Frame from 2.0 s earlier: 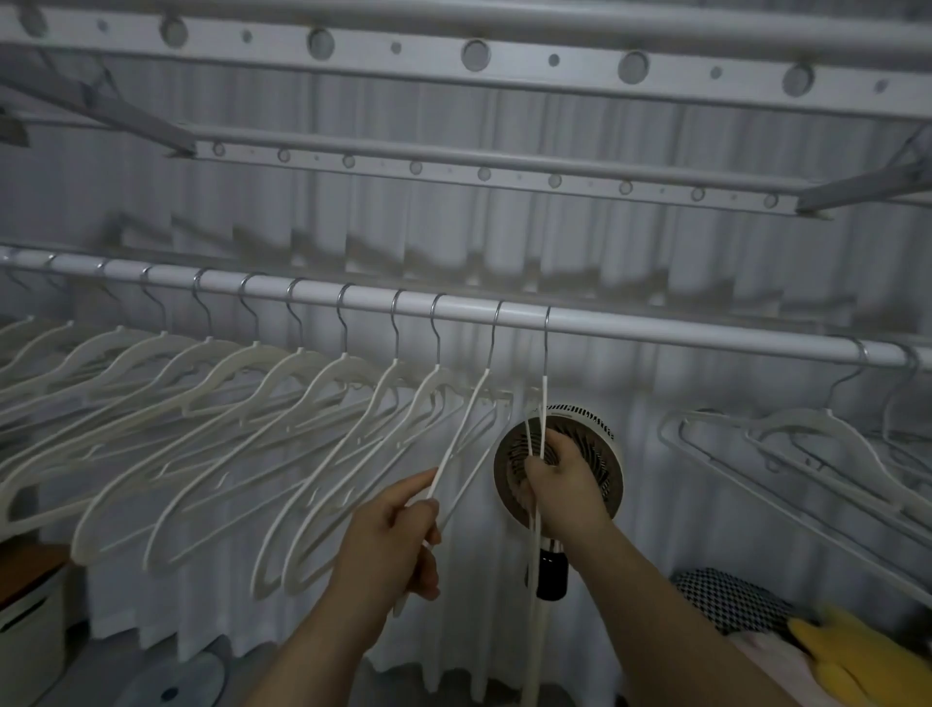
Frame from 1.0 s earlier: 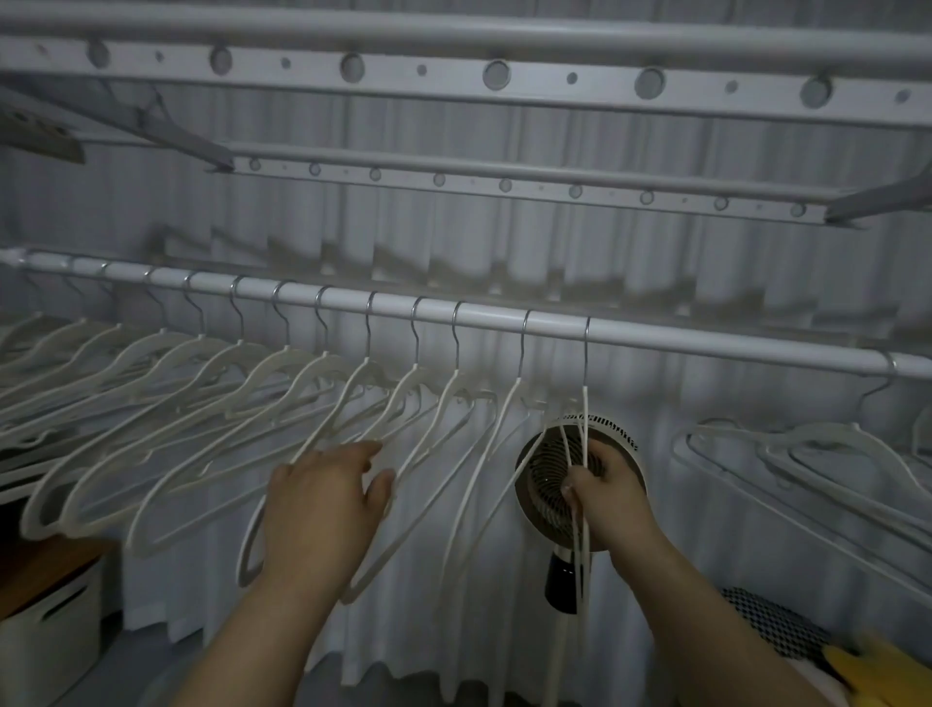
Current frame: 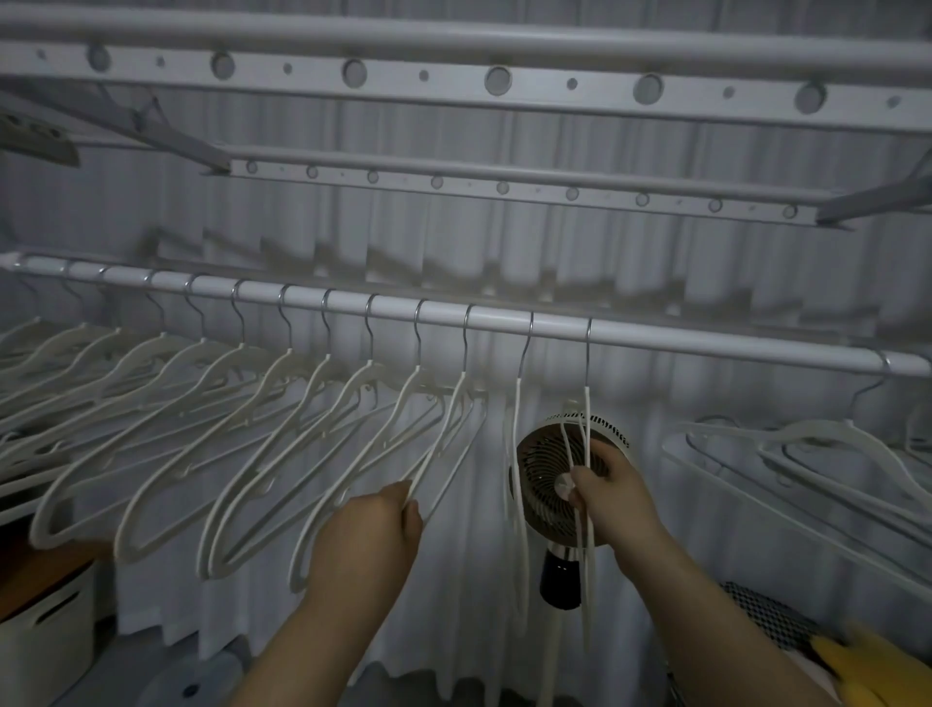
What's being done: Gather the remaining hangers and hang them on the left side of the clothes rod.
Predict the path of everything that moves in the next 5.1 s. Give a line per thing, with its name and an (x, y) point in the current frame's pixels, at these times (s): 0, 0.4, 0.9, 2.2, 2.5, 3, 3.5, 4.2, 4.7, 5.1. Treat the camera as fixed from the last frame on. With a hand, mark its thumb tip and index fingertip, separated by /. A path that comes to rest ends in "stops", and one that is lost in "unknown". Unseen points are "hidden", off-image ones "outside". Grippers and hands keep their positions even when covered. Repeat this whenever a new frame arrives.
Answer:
white plastic hanger: (584, 503) (591, 507) (579, 500) (611, 501) (600, 498) (573, 490) (570, 499) (527, 481) stops
white plastic hanger: (518, 496) (518, 496) (518, 496) (525, 481) (524, 472) (496, 470) (491, 463) (481, 473) stops
white plastic hanger: (441, 452) (444, 455) (417, 471) stops
white plastic hanger: (367, 464) (367, 464) (357, 443) (356, 468) stops
white plastic hanger: (826, 493) (826, 493) (826, 493) (826, 493) (826, 493) (826, 493) (826, 493) (826, 493) (815, 515) (749, 487)
thin grey hanger: hidden hidden hidden hidden hidden hidden hidden outside outside (863, 516)
left hand: (414, 535)/(405, 520) (419, 477)/(412, 464) (324, 467)/(308, 430) (541, 526)/(501, 475) (504, 518)/(493, 548) (473, 508)/(466, 538) (505, 493)/(470, 472) (914, 606)/outside outside (835, 544)/(821, 532)
right hand: (572, 468)/(566, 441) (579, 468)/(573, 442) (565, 467)/(561, 446) (596, 462)/(594, 431) (588, 466)/(582, 434) (570, 462)/(557, 428) (580, 443)/(588, 425) outside outside/(906, 506) (823, 472)/(828, 486)

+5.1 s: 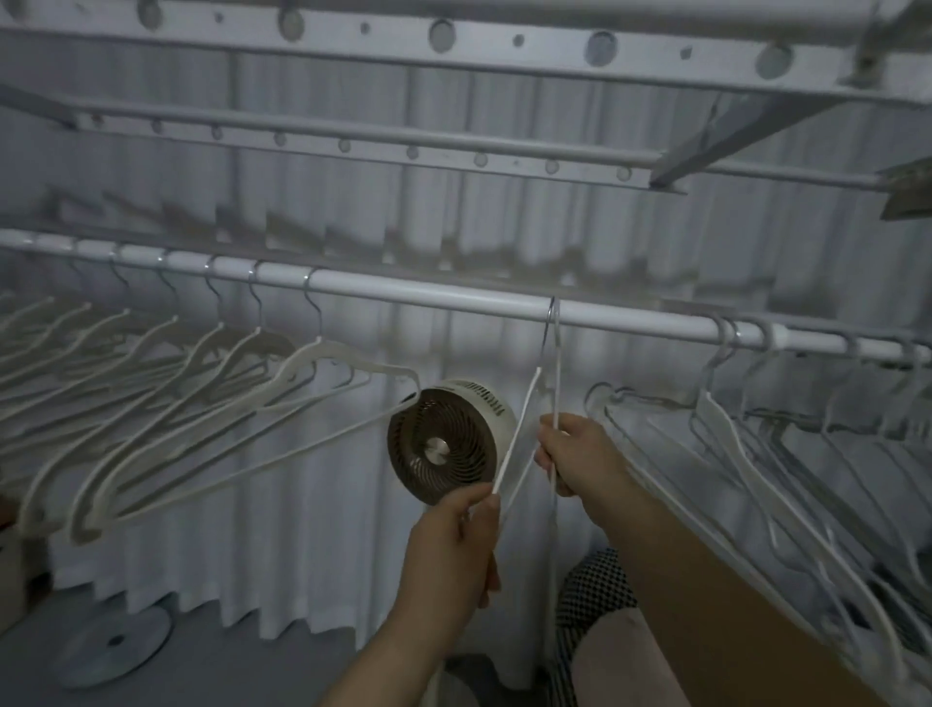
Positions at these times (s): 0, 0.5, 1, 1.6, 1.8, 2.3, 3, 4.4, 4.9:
white plastic hanger: (517, 445) (368, 415) (350, 422) (329, 423) (329, 426) (368, 458) stops
thin grey hanger: (555, 466) (433, 443) (405, 453) (426, 463) (421, 465) (426, 460) stops
thin grey hanger: hidden hidden hidden hidden hidden hidden (773, 521) (644, 473) (517, 440)
white plastic hanger: (772, 503) (772, 503) (772, 503) (772, 503) (772, 503) (772, 503) (772, 503) (692, 513) (591, 493)
left hand: (488, 488)/(499, 479) (304, 449)/(312, 439) (289, 456)/(307, 442) (290, 464)/(286, 460) (296, 464)/(305, 456) (322, 425)/(335, 431) (786, 594)/(794, 588) (589, 514)/(594, 495) (465, 496)/(479, 467)
right hand: (541, 425)/(530, 438) (435, 410)/(417, 411) (411, 407)/(401, 398) (431, 407)/(418, 410) (429, 404)/(419, 409) (530, 396)/(519, 399) (811, 491)/(789, 475) (674, 474)/(689, 455) (578, 464)/(583, 437)

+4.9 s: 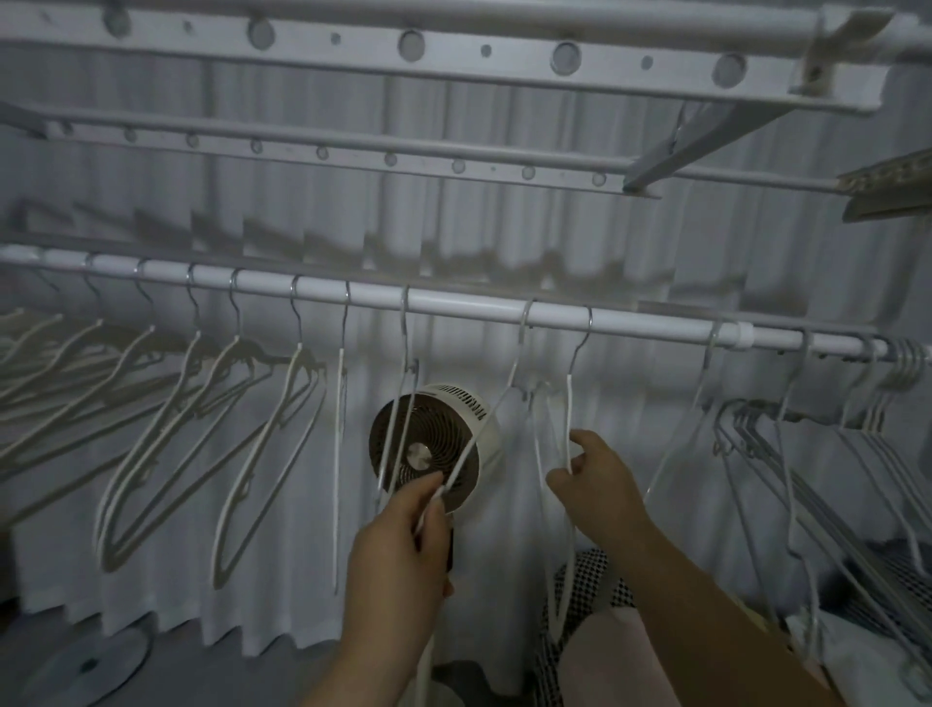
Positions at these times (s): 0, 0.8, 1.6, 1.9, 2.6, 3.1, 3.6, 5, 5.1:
thin grey hanger: (484, 437) (444, 447) (438, 450) (446, 450) (470, 462) (482, 470) (470, 495) stops
white plastic hanger: (561, 488) (491, 485) (521, 490) (526, 489) (565, 495) (563, 495) (569, 499) stops
thin grey hanger: (677, 445) (677, 445) (677, 445) (677, 445) (677, 445) (677, 445) (677, 445) (723, 499) (711, 494)
thin grey hanger: (779, 510) (779, 510) (779, 510) (779, 510) (779, 510) (779, 510) (779, 510) (845, 530) (847, 527)
left hand: (432, 494)/(446, 466) (421, 526)/(430, 470) (428, 531)/(428, 475) (439, 537)/(437, 478) (486, 549)/(470, 485) (491, 529)/(468, 486) (518, 497)/(547, 499) (750, 553)/(799, 579) (738, 555)/(785, 589)
right hand: (548, 460)/(553, 433) (477, 458)/(475, 419) (511, 460)/(509, 424) (518, 460)/(514, 426) (549, 458)/(543, 427) (543, 457)/(541, 428) (687, 430)/(683, 406) (832, 488)/(805, 470) (826, 484)/(798, 462)

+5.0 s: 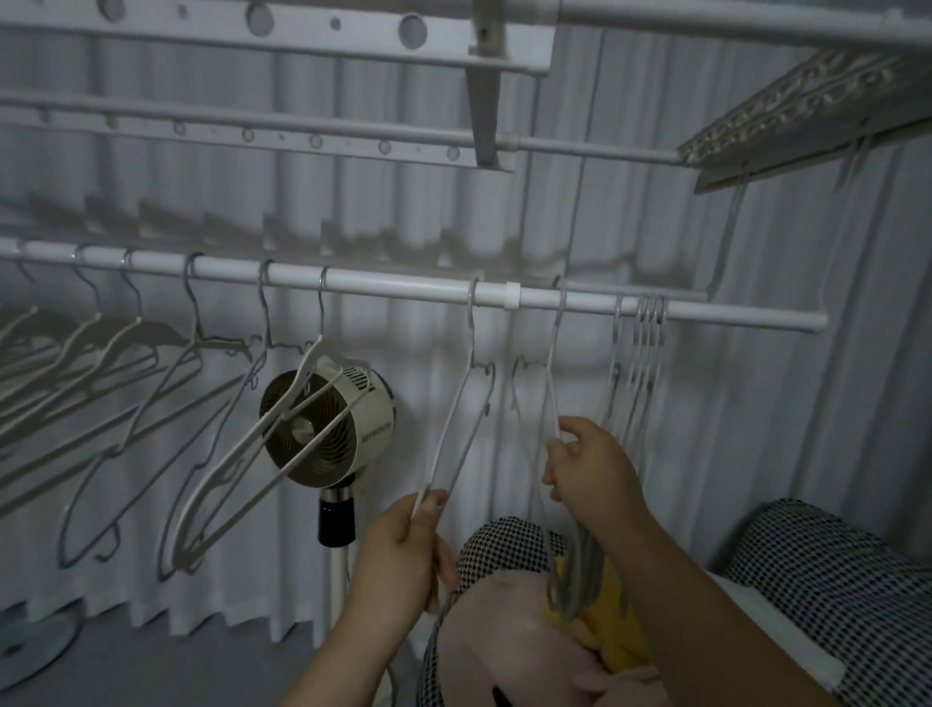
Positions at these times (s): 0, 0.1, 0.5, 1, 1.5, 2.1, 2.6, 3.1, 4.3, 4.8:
thin grey hanger: (454, 445) (439, 440) (356, 437) (336, 433) (335, 434) (343, 432) (357, 442) (386, 464) stops
thin grey hanger: (546, 466) (542, 463) (474, 461) (429, 461) (415, 456) (426, 455) (422, 466) (478, 473) stops
thin grey hanger: (609, 437) (609, 437) (609, 437) (609, 437) (609, 437) (609, 437) (609, 437) (609, 437) (616, 464) (543, 448)
bunch of thin grey hangers: (636, 423) (636, 423) (636, 423) (636, 423) (636, 423) (636, 423) (636, 423) (636, 423) (669, 471) (654, 464)
left hand: (430, 487)/(459, 506) (415, 488)/(443, 515) (332, 476)/(362, 490) (307, 475)/(334, 467) (313, 477)/(333, 478) (327, 477)/(337, 496) (317, 480)/(331, 475) (407, 456)/(433, 466) (563, 500)/(551, 462) (502, 497)/(495, 459)
right hand: (550, 431)/(547, 418) (543, 428)/(540, 410) (481, 424)/(484, 400) (444, 425)/(445, 408) (430, 424)/(428, 410) (444, 426)/(440, 416) (435, 413)/(453, 403) (636, 391)/(617, 375) (633, 448)/(638, 459) (621, 445)/(621, 461)

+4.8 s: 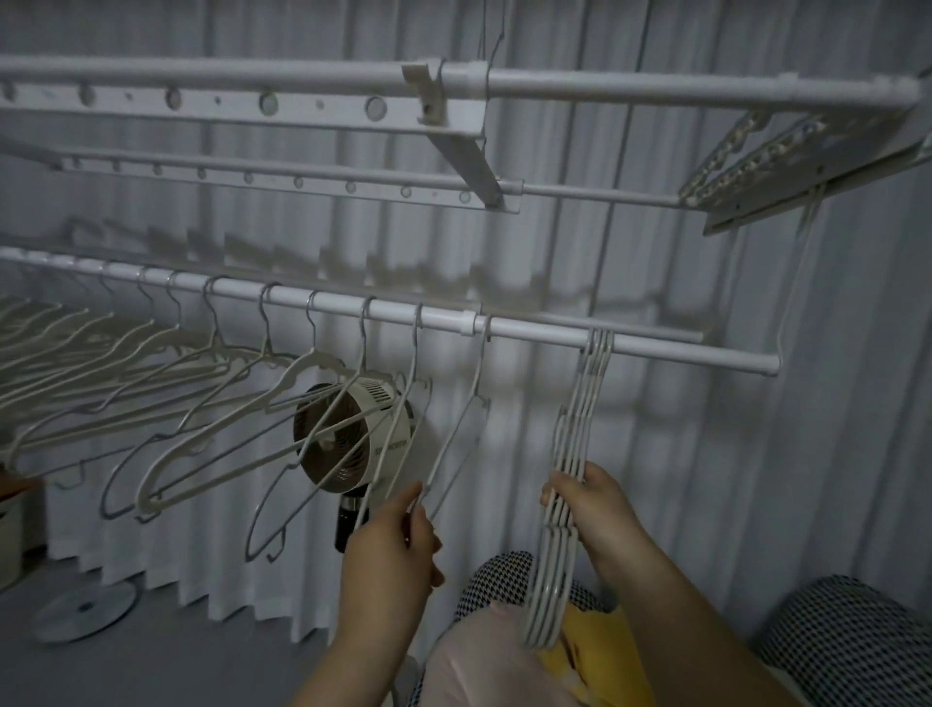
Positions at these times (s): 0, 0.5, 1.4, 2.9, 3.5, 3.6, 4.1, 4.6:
thin grey hanger: (456, 459) (460, 466) (427, 486) stops
thin grey hanger: hidden hidden (602, 519) (532, 489) (506, 483) (504, 483) (524, 499) (524, 499)
bunch of thin grey hangers: (568, 488) (571, 491) (623, 514) (612, 518) (599, 512) (595, 512) (605, 513) (667, 519)
left hand: (411, 498)/(419, 465) (418, 498)/(420, 466) (597, 559)/(626, 579) (506, 535)/(521, 559) (477, 528)/(487, 549) (469, 530)/(483, 548) (504, 531)/(522, 538) (662, 570)/(601, 520)
right hand: (551, 470)/(544, 483) (553, 472)/(545, 483) (601, 487)/(593, 505) (597, 492)/(584, 498) (582, 487)/(573, 497) (580, 488)/(570, 496) (598, 482)/(596, 517) (648, 493)/(666, 532)

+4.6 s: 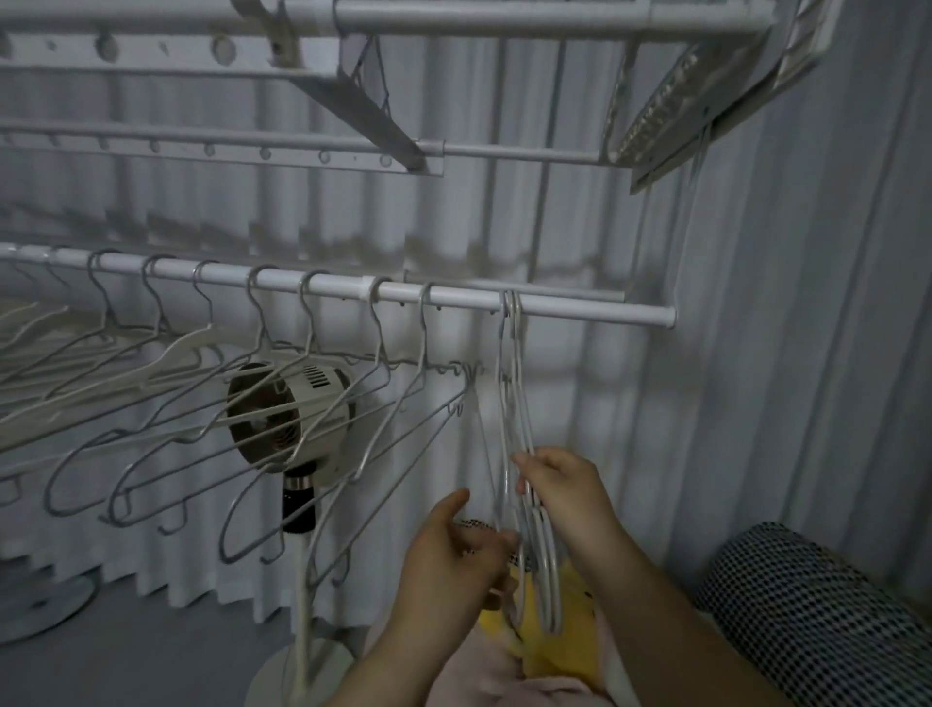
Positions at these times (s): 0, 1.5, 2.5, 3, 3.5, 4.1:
thin grey hanger: (502, 474) (439, 445) (464, 454) (437, 479) stops
thin grey hanger: hidden hidden hidden (540, 489) (520, 461) (516, 459)
bunch of thin grey hangers: (524, 469) (543, 469) (548, 475) (547, 477) (597, 471) (607, 480)
left hand: (511, 520)/(468, 475) (404, 489)/(405, 460) (447, 474)/(464, 464) (569, 533)/(553, 503) (516, 502)/(497, 465) (511, 506)/(489, 472)
right hand: (516, 446)/(521, 482) (530, 449)/(538, 486) (543, 446)/(528, 476) (536, 440)/(533, 472) (579, 450)/(576, 486) (592, 458)/(585, 490)

